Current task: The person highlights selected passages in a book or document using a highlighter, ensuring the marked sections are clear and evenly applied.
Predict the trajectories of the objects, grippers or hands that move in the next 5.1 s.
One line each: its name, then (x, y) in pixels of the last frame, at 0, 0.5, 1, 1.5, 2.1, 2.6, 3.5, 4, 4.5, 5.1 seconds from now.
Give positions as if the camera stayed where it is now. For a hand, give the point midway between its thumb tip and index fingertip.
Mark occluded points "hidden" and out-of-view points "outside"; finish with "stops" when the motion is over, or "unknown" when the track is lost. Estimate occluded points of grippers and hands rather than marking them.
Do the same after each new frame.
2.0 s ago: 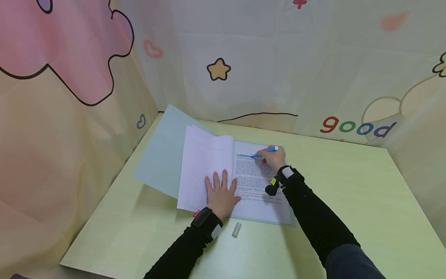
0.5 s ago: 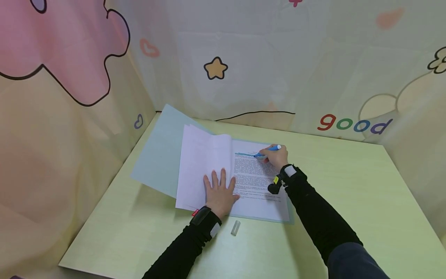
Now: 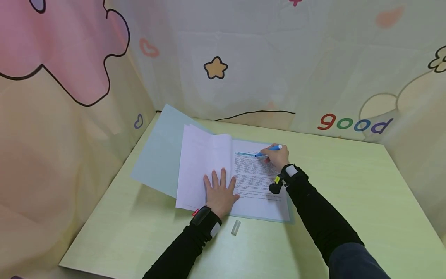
blue highlighter: (269, 151) (270, 151) (271, 152) (272, 151) (273, 152) (274, 152) (277, 152) (279, 152) (281, 152) (284, 153)
right hand: (264, 151) (265, 151) (266, 151) (267, 151) (268, 152) (269, 152) (272, 152) (273, 152) (275, 151) (279, 152)

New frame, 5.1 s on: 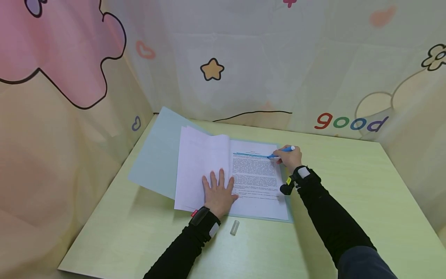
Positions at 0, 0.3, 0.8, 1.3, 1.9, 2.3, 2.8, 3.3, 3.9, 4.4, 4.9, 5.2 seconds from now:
blue highlighter: (282, 153) (283, 152) (285, 153) (287, 153) (306, 155) (304, 157) (302, 155) (299, 154) (293, 153) (289, 155) (285, 158) (283, 160)
clear highlighter cap: (235, 228) (235, 228) (235, 228) (235, 228) (235, 228) (235, 228) hidden hidden hidden hidden hidden (248, 167)
right hand: (276, 151) (277, 152) (279, 152) (281, 152) (298, 149) (297, 150) (296, 149) (293, 148) (287, 150) (283, 152) (279, 156) (277, 157)

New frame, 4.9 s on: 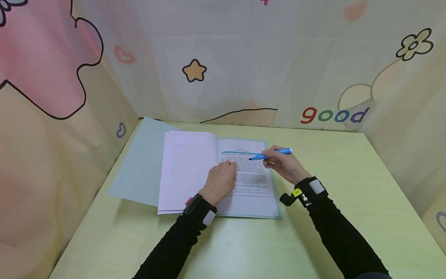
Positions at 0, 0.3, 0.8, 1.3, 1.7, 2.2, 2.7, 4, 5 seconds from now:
blue highlighter: (272, 155) (269, 157) (266, 160) (264, 161) (263, 162) (262, 163) (263, 165) (259, 188) (301, 163)
clear highlighter cap: hidden (237, 166) (240, 168) (241, 169) (243, 170) (244, 171) (247, 172) (243, 184) (297, 153)
left hand: (236, 170) (237, 170) (239, 171) (241, 171) (243, 171) (246, 172) (247, 173) (244, 175) (233, 181)
right hand: (266, 153) (263, 155) (261, 158) (258, 160) (256, 162) (255, 163) (255, 165) (257, 183) (299, 162)

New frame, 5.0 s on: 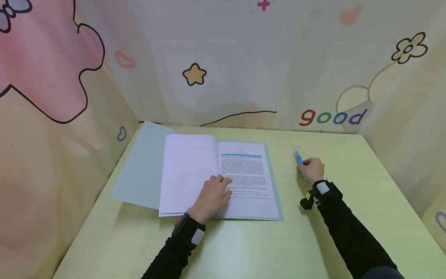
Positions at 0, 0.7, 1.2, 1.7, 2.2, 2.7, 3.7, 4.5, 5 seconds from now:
white printed pages: (190, 174) (190, 174) (190, 174) (190, 174) (193, 169) (210, 157) (244, 179) stops
light blue folder: (153, 170) (153, 170) (153, 170) (153, 170) (153, 170) (153, 170) (153, 170) (164, 169) (178, 162)
left hand: (234, 183) (230, 183) (212, 174) (202, 169) (191, 165) (177, 157) (180, 162) (139, 163) (163, 145)
right hand: (298, 164) (299, 162) (240, 174) (200, 203) (203, 197) (220, 195) (241, 223) (267, 173) (267, 172)

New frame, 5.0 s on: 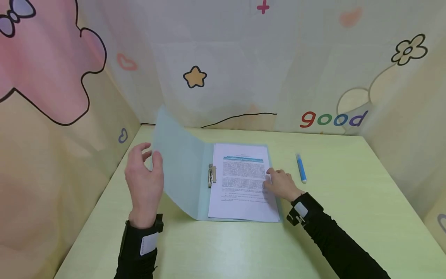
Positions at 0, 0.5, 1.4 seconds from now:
light blue folder: (177, 165) (222, 156) hidden
left hand: (162, 148) (224, 159) unknown

